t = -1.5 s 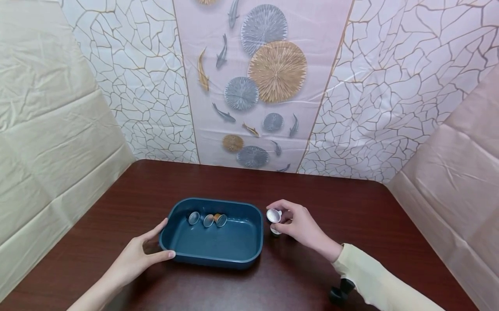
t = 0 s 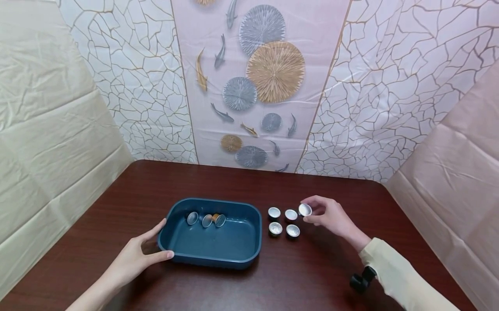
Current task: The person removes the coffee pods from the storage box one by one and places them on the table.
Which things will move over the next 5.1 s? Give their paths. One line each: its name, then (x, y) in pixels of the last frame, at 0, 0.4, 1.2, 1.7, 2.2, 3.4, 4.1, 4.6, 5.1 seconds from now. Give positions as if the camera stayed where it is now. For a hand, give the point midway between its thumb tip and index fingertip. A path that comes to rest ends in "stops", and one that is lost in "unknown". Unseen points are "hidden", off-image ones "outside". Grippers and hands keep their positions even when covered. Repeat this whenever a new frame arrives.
right hand: (307, 211) (309, 212) (310, 216) (310, 217) (310, 217) (311, 204) (298, 193) (283, 189) (265, 189)

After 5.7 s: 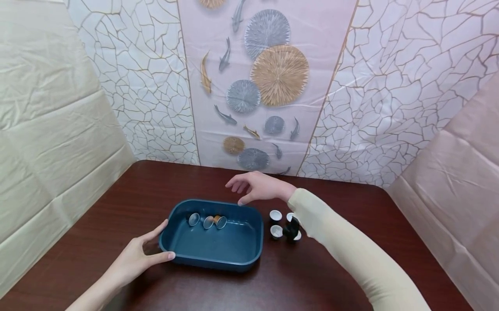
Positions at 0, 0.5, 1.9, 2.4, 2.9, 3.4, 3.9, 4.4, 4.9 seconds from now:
dark coffee pod with foil lid: (208, 222) (208, 222) (203, 227) (201, 228) (201, 220) (206, 212) (211, 213) (221, 210) (232, 208)
right hand: (237, 195) (218, 202) (206, 224) (203, 224) (204, 217) (208, 211) (217, 213) (226, 211) (235, 208)

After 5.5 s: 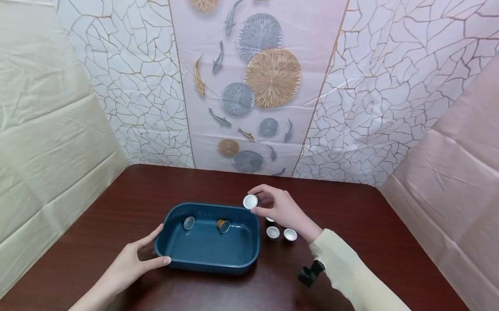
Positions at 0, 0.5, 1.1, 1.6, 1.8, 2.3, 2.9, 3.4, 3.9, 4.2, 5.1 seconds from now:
dark coffee pod with foil lid: (250, 202) (273, 205) (294, 215) (304, 225) (306, 229) (307, 235) stops
right hand: (254, 201) (276, 206) (297, 215) (309, 225) (311, 229) (312, 235) (312, 237) (312, 237) (313, 237) (312, 236) (309, 221)

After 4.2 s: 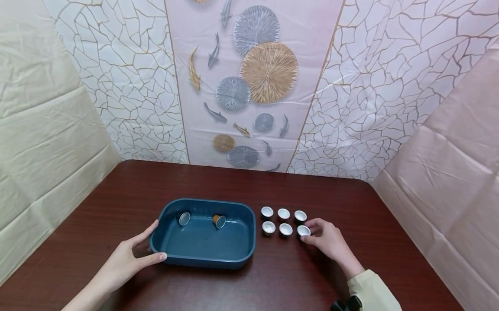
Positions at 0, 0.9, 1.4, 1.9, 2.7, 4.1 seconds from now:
right hand: (307, 231) (305, 216) (287, 203) (265, 197) (231, 204) (216, 221)

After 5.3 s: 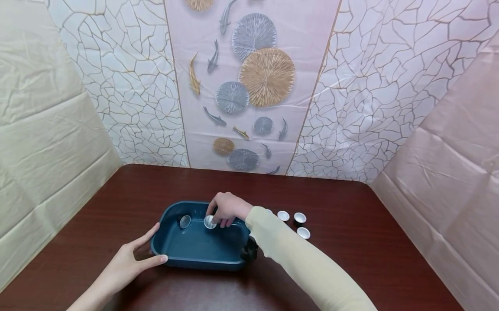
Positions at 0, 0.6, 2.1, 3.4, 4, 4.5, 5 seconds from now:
orange coffee pod with foil lid: (211, 222) (215, 219) (214, 204) (236, 204) (249, 202) (264, 205) (283, 203)
right hand: (215, 219) (216, 216) (217, 205) (238, 205) (251, 202) (266, 204) (285, 203)

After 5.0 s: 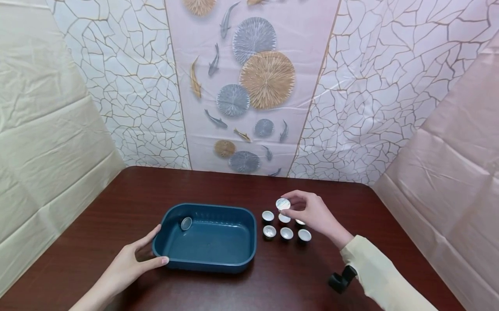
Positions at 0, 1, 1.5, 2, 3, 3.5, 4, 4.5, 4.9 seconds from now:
orange coffee pod with foil lid: (283, 205) (310, 205) (317, 212) (319, 219) (319, 222) stops
right hand: (285, 205) (313, 204) (320, 211) (322, 218) (321, 222) (321, 220) (322, 216) (313, 207) (292, 200)

